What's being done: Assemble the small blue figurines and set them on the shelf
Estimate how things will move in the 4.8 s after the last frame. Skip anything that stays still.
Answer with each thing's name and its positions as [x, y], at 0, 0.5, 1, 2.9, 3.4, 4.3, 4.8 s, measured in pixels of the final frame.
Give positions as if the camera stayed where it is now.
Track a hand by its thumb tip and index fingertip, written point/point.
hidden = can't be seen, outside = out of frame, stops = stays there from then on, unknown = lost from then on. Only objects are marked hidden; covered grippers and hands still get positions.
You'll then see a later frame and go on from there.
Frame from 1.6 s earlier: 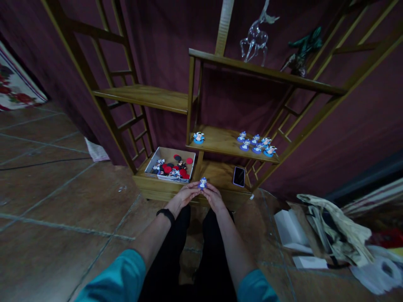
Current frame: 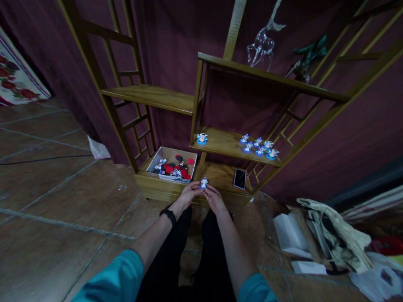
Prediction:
left hand: [203, 191]/[201, 184] [204, 190]/[202, 185] [203, 190]/[200, 187] [205, 195]/[204, 190] [203, 196]/[203, 189] [202, 195]/[203, 191] [204, 196]/[203, 193]

